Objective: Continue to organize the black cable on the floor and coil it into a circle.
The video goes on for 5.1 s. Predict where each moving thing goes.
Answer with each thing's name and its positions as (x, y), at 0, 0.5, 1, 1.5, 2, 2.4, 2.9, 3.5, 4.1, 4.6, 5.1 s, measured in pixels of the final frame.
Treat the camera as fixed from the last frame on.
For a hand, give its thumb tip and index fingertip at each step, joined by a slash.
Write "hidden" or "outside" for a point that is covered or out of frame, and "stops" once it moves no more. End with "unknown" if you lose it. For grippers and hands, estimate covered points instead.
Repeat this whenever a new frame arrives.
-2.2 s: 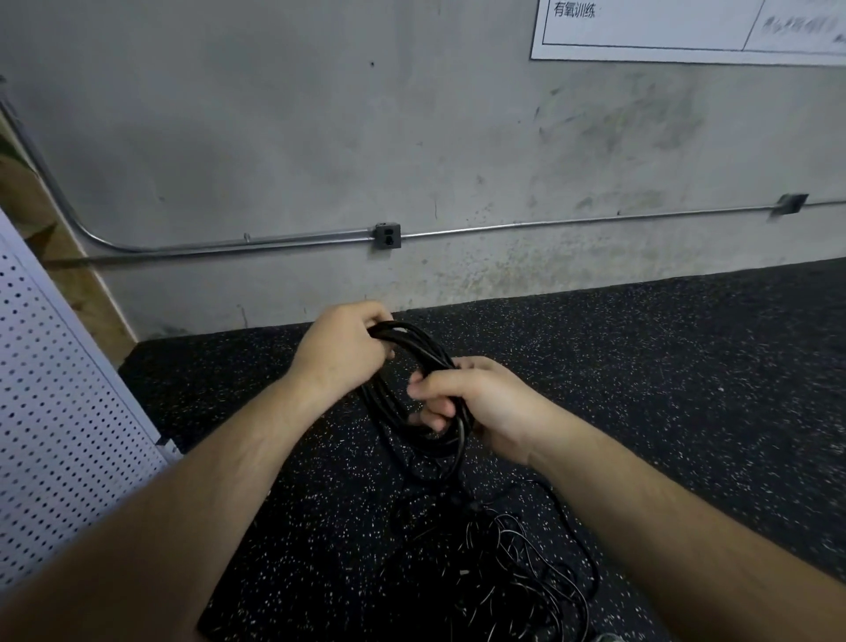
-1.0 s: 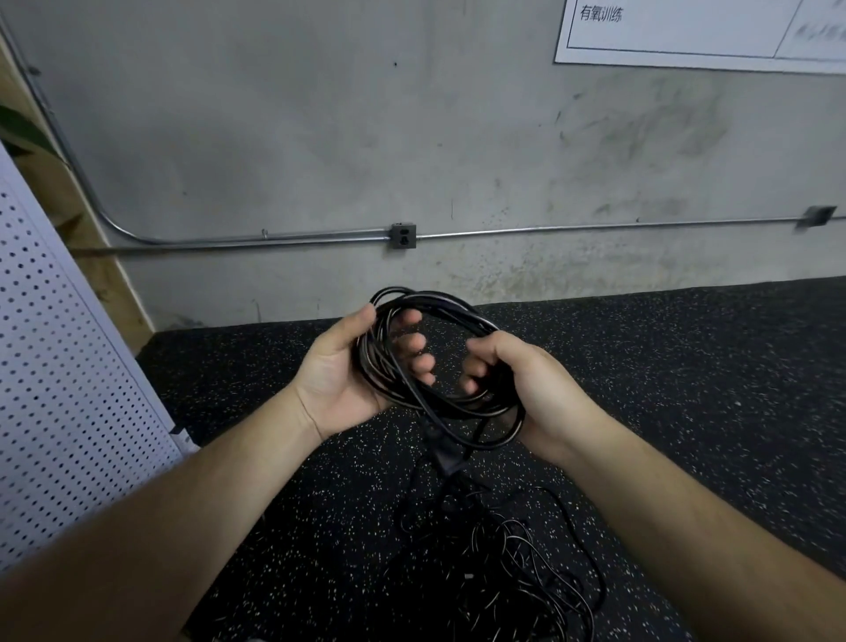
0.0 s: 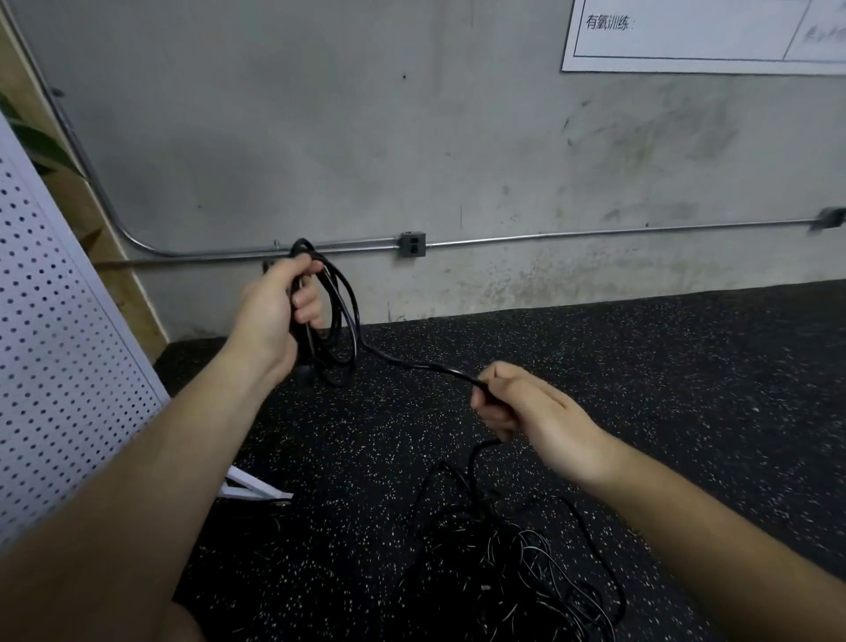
black power cable: (326, 314) (382, 339) (419, 344) (449, 384) (505, 364) (499, 389) (498, 401) (432, 307) (326, 301) (423, 355) (457, 387)
left hand: (306, 257)/(319, 270) (380, 291)/(382, 304) (412, 291)/(424, 308) (473, 361)/(450, 363) (504, 393)/(490, 378) (505, 351)/(487, 334) (537, 379)/(493, 335) (463, 283)/(421, 269) (353, 281)/(312, 264) (460, 346)/(430, 309) (449, 298)/(458, 339)
right hand: (489, 388)/(472, 411) (530, 186)/(512, 177) (486, 302)/(476, 309) (471, 370)/(477, 276) (522, 306)/(547, 286) (500, 334)/(500, 315) (493, 326)/(489, 320) (486, 398)/(454, 371) (454, 397)/(458, 418) (476, 293)/(475, 305) (486, 294)/(513, 307)

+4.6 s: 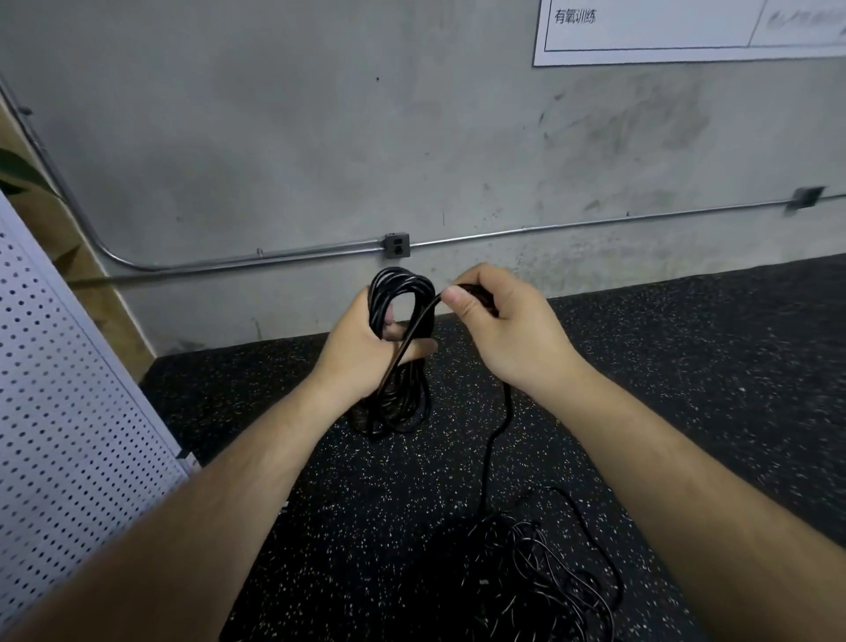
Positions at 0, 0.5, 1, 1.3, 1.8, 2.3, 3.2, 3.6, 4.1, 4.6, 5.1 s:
black power cable: (399, 353) (434, 383) (424, 344) (383, 313) (356, 305) (354, 328) (416, 358) (398, 347) (403, 331) (333, 294) (352, 324)
left hand: (437, 343)/(405, 308) (421, 295)/(435, 336) (420, 272)/(389, 322) (366, 243)/(344, 290) (344, 250)/(334, 285) (350, 272)/(347, 302) (437, 307)/(431, 321) (400, 291)/(392, 317) (375, 268)/(373, 295) (292, 230)/(295, 255) (337, 263)/(332, 291)
right hand: (447, 289)/(447, 301) (458, 289)/(485, 301) (474, 358)/(473, 373) (446, 439)/(438, 421) (449, 380)/(438, 383) (494, 299)/(489, 312) (428, 346)/(446, 358) (489, 327)/(491, 333) (468, 399)/(457, 391) (447, 502)/(443, 509) (465, 397)/(429, 368)

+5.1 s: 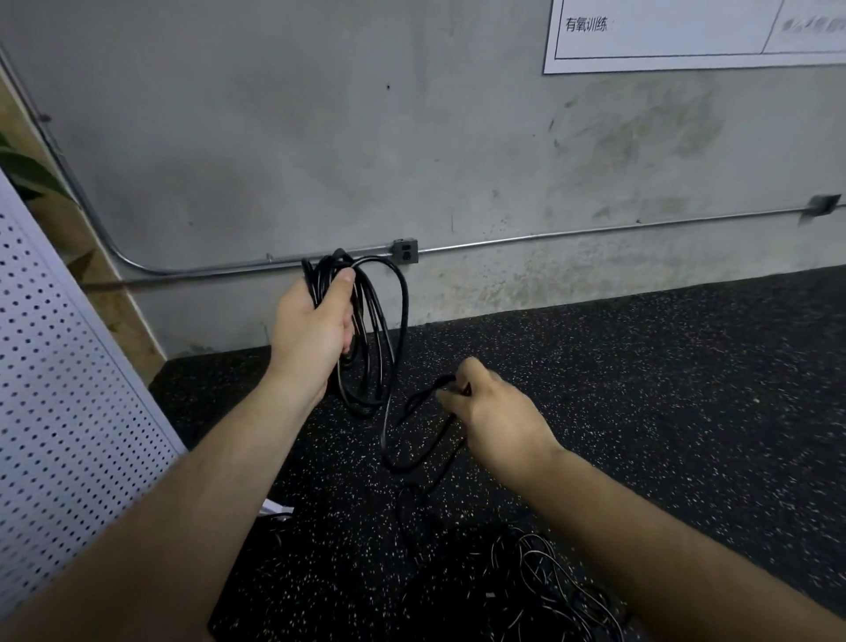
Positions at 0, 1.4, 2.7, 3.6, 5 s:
black power cable: (361, 334) (441, 387) (413, 374) (384, 359) (418, 369)
left hand: (347, 272)/(342, 301) (457, 354)/(444, 338) (420, 321)/(414, 328) (385, 313)/(382, 323) (422, 314)/(423, 321)
right hand: (473, 408)/(437, 378) (480, 345)/(474, 325) (483, 332)/(487, 357) (526, 423)/(519, 398) (422, 420)/(433, 416)

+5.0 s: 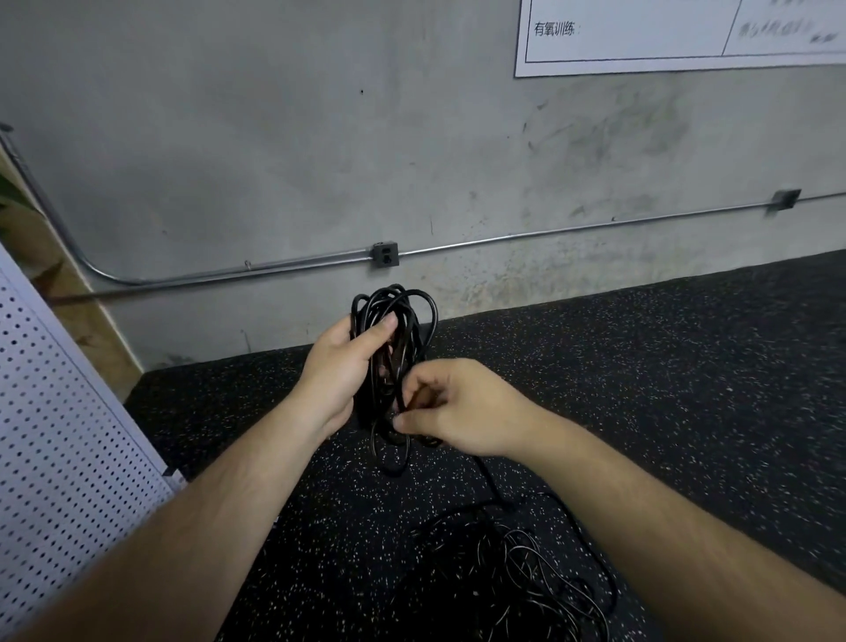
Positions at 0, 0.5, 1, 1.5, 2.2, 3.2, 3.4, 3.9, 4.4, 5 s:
black power cable: (390, 371) (419, 398) (419, 375) (416, 394) (334, 366) (414, 387) (396, 377) (424, 399) (423, 398) (412, 409)
left hand: (394, 317)/(395, 323) (428, 344)/(425, 351) (416, 328)/(411, 338) (418, 341)/(403, 343) (319, 319)/(312, 324) (399, 322)/(407, 339) (395, 322)/(384, 336) (434, 343)/(394, 367) (416, 373)/(405, 353) (386, 368)/(391, 350)
right hand: (394, 422)/(405, 417) (420, 364)/(436, 306) (427, 342)/(434, 358) (418, 365)/(413, 364) (455, 372)/(450, 379) (487, 315)/(481, 318) (460, 339)/(476, 365) (417, 400)/(429, 347) (430, 388)/(422, 380) (391, 406)/(401, 415)

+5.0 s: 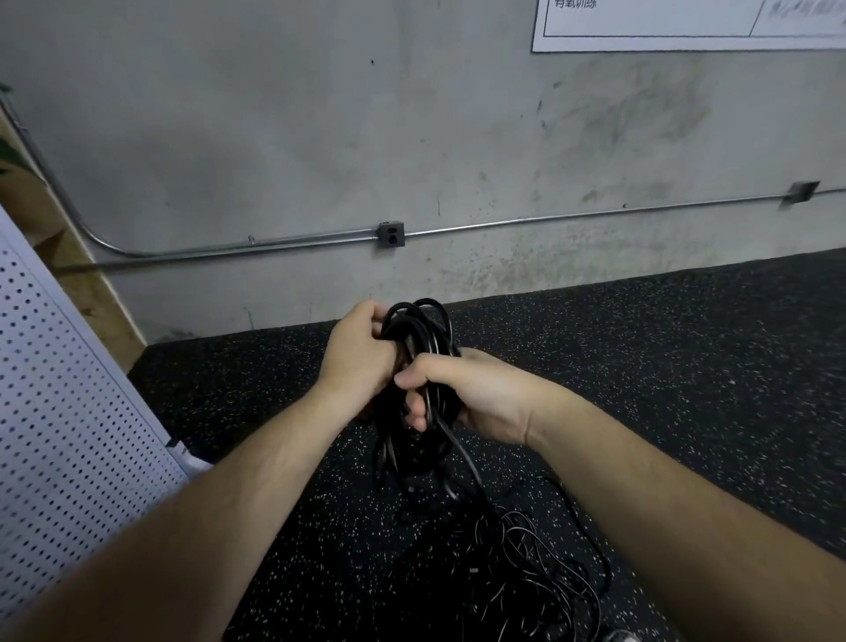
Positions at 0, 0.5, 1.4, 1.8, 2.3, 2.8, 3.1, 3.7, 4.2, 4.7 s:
black power cable: (419, 388) (449, 362) (476, 352) (479, 358) (439, 351) (351, 289) (296, 295) (302, 318) (343, 330) (363, 344)
left hand: (393, 347)/(399, 328) (441, 348)/(443, 341) (464, 359)/(462, 322) (492, 387)/(480, 371) (449, 348)/(458, 328) (360, 267)/(352, 275) (294, 272)/(285, 276) (312, 292)/(306, 299) (354, 305)/(347, 307) (376, 315)/(367, 316)
right hand: (399, 383)/(409, 393) (458, 354)/(472, 354) (409, 309)/(530, 269) (452, 321)/(475, 322) (397, 290)/(430, 303) (446, 447)/(423, 414) (384, 434)/(380, 439) (444, 297)/(444, 306) (478, 277)/(476, 300) (463, 289)/(445, 264)

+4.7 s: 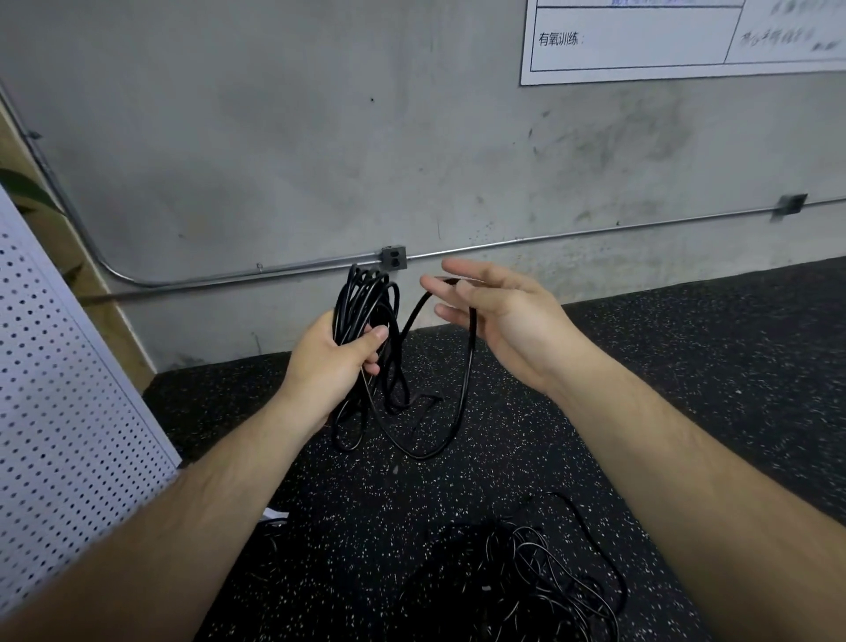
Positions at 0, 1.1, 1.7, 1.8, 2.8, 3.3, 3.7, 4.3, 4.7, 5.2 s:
black power cable: (370, 351) (396, 328) (376, 327) (364, 330) (430, 362) (437, 350) (431, 346) (391, 379) (416, 341) (412, 373)
left hand: (382, 324)/(373, 326) (400, 309)/(384, 311) (371, 305)/(351, 315) (361, 305)/(341, 314) (445, 318)/(439, 340) (422, 343)/(422, 327) (404, 326)/(401, 322) (376, 325)/(371, 304) (408, 337)/(414, 340) (405, 360)/(411, 364)
right hand: (462, 296)/(445, 274) (466, 345)/(446, 339) (386, 447)/(382, 458) (403, 430)/(399, 443) (434, 307)/(440, 319) (420, 339)/(427, 331) (427, 304)/(443, 324) (382, 383)/(388, 358) (408, 298)/(427, 317) (419, 301)/(408, 341)

